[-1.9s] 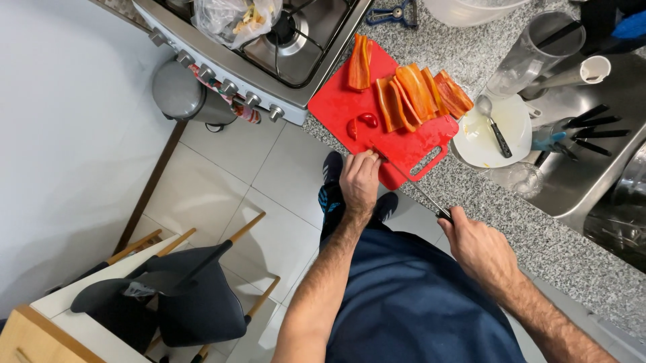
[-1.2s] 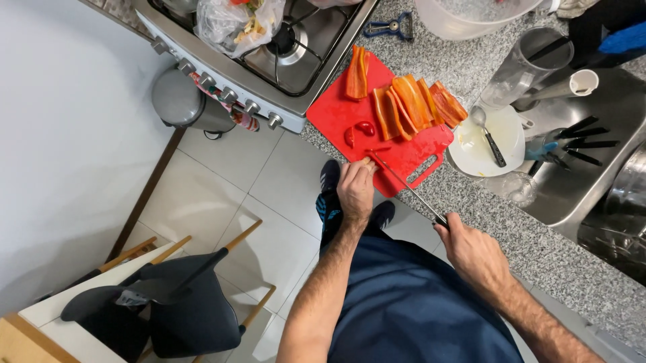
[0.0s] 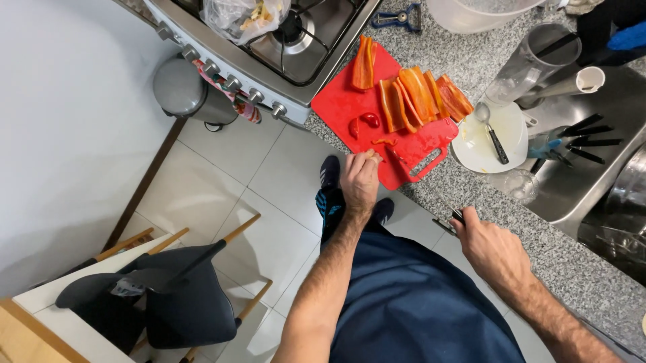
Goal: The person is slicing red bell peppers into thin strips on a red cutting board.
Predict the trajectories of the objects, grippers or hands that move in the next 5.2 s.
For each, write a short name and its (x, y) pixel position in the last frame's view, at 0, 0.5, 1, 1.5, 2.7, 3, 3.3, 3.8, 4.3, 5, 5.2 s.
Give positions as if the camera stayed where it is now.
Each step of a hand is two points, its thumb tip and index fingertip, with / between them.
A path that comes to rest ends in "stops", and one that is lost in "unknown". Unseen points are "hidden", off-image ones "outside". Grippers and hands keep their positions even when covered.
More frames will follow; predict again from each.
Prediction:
large black-handled knife: (436, 194) (449, 199) (424, 192) (388, 175) (382, 171) (376, 162) (372, 154) (383, 165) (377, 159) (425, 189) (433, 184)
small curved red pepper piece: (354, 127) (354, 127) (354, 127) (353, 135) (348, 135) (345, 132) (347, 132) (346, 135) (347, 136) (380, 147) hidden
left hand: (384, 154)/(380, 155) (393, 167)/(400, 149) (357, 137)/(357, 122) (355, 139)/(356, 135) (355, 136)/(352, 139) (352, 135)/(353, 139) (353, 135)/(353, 140) (351, 136)/(352, 140) (352, 137)/(354, 140) (372, 150)/(378, 139) (394, 174)/(405, 164)
right hand: (457, 226)/(470, 228) (472, 234)/(490, 228) (437, 228)/(448, 218) (399, 201)/(405, 193) (396, 198)/(407, 196) (392, 193)/(406, 195) (391, 185)/(406, 186) (397, 192)/(411, 194) (394, 191)/(408, 191) (437, 221)/(453, 212) (443, 217)/(459, 204)

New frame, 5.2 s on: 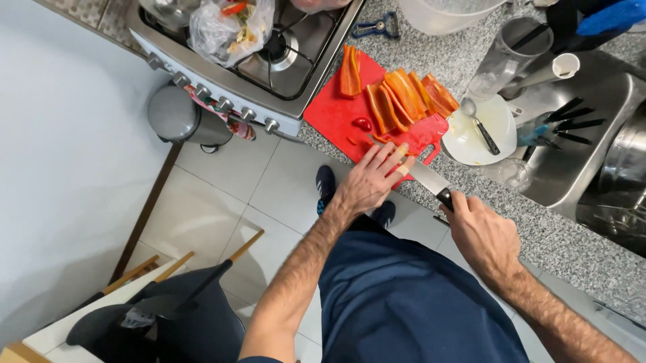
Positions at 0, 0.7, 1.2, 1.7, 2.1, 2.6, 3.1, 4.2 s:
large black-handled knife: (432, 182) (518, 122) (428, 205) (384, 170) (377, 168) (372, 158) (364, 150) (372, 149)
small rounded red pepper piece: (361, 124) (361, 124) (357, 135) (337, 132) (340, 127) (337, 129) (335, 126) (331, 119)
left hand: (393, 176)/(403, 166) (380, 15)/outside (354, 136)/(358, 134) (340, 136)/(340, 129) (346, 138)/(342, 129) (342, 134)/(339, 130) (338, 132)/(338, 130) (339, 126)/(335, 121)
right hand: (446, 212)/(459, 197) (529, 167)/(556, 177) (436, 236)/(447, 232) (397, 203)/(403, 203) (388, 194)/(394, 196) (396, 183)/(401, 180) (387, 173)/(396, 175) (389, 174)/(401, 179)

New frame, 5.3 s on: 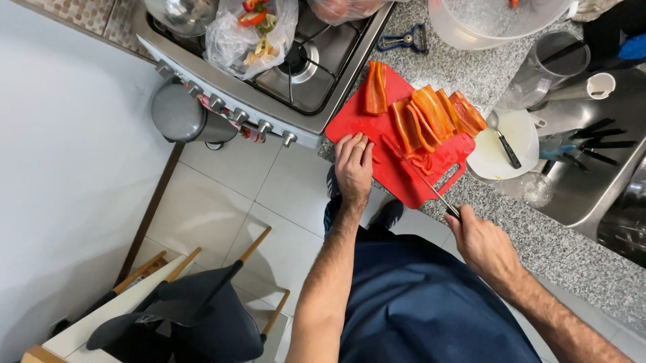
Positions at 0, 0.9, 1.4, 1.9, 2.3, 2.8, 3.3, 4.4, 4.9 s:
large black-handled knife: (430, 187) (421, 180) (416, 173) (415, 172) (411, 168) (414, 174) (413, 179) (425, 190) (450, 207)
right hand: (449, 221)/(461, 225) (446, 207)/(464, 212) (443, 202)/(455, 206) (444, 198)/(454, 202) (439, 192)/(448, 200) (446, 196)/(458, 202) (445, 200)/(459, 205) (447, 217)/(468, 218) (468, 244)/(490, 248)

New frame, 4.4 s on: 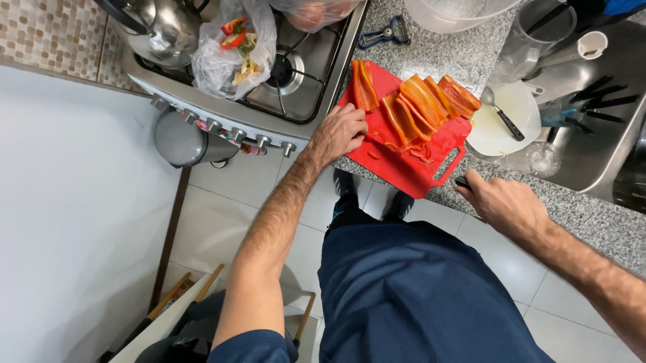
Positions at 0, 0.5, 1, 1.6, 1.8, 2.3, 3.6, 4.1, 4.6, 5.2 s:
large black-handled knife: (432, 169) (460, 181) (400, 122) (381, 124) (375, 125) (400, 126) (509, 100) (532, 154) (544, 172) (517, 151)
bunch of thin red pepper strips: (417, 151) (417, 151) (391, 148) (385, 149) (387, 151) hidden outside stops
left hand: (363, 135)/(361, 135) (366, 137)/(364, 135) (365, 162)/(376, 142) (369, 151)/(380, 145) (363, 155)/(371, 151) (367, 150)/(368, 147) (373, 150)/(371, 143) (366, 160)/(380, 147) (374, 126)/(379, 126) (376, 122)/(372, 125)
right hand: (459, 192)/(480, 190) (484, 215)/(507, 216) (397, 167)/(417, 155) (391, 173)/(408, 148) (395, 174)/(406, 154) (401, 176)/(418, 158) (478, 155)/(487, 161) (496, 201)/(504, 213) (509, 215)/(511, 211) (493, 201)/(497, 195)

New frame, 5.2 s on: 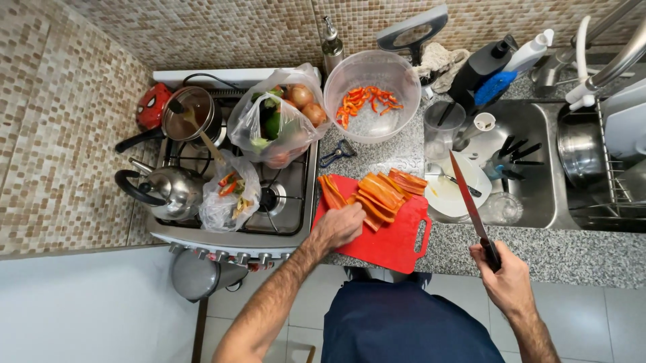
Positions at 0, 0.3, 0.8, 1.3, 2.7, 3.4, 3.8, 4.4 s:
large black-handled knife: (473, 212) (467, 217) (441, 225) (444, 227) (403, 229) (403, 226) (372, 198) (367, 205)
long tapered pepper slab: (331, 193) (331, 193) (331, 193) (336, 196) (349, 230) (354, 231) (356, 231) (360, 230)
left hand: (358, 218)/(355, 221) (360, 120)/(363, 123) (366, 199)/(368, 192) (329, 187)/(334, 183) (351, 237)/(344, 223) (356, 238)/(355, 235) (362, 232)/(359, 234) (366, 241)/(365, 227)
right hand: (475, 258)/(476, 251) (474, 264)/(476, 259) (450, 267)/(455, 269) (454, 270)/(457, 265) (412, 264)/(424, 272) (412, 264)/(426, 266) (375, 240)/(386, 236) (385, 245)/(390, 234)

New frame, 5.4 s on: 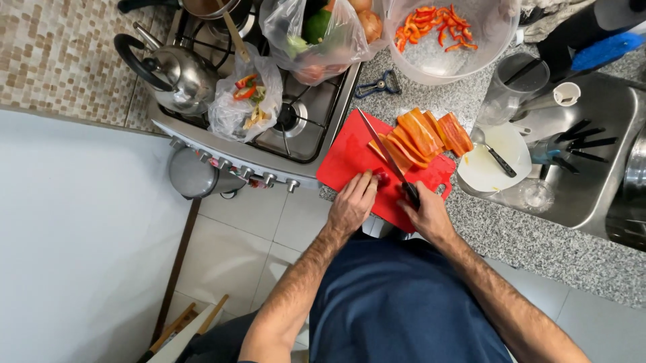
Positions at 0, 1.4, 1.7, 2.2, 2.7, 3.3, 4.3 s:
large black-handled knife: (392, 161) (416, 184) (412, 188) (410, 187) (408, 189) (397, 179) (391, 174)
long tapered pepper slab: (376, 180) (377, 167) (375, 168) (379, 172) (377, 171) (378, 172) (374, 169)
left hand: (375, 189)/(378, 175) (381, 178)/(379, 164) (383, 173)/(381, 171) stops
right hand: (396, 206)/(407, 197) (425, 207)/(437, 212) (423, 207)/(434, 211) (420, 207)/(431, 212) (420, 210)/(432, 215) (410, 203)/(422, 206) (401, 197)/(414, 200)

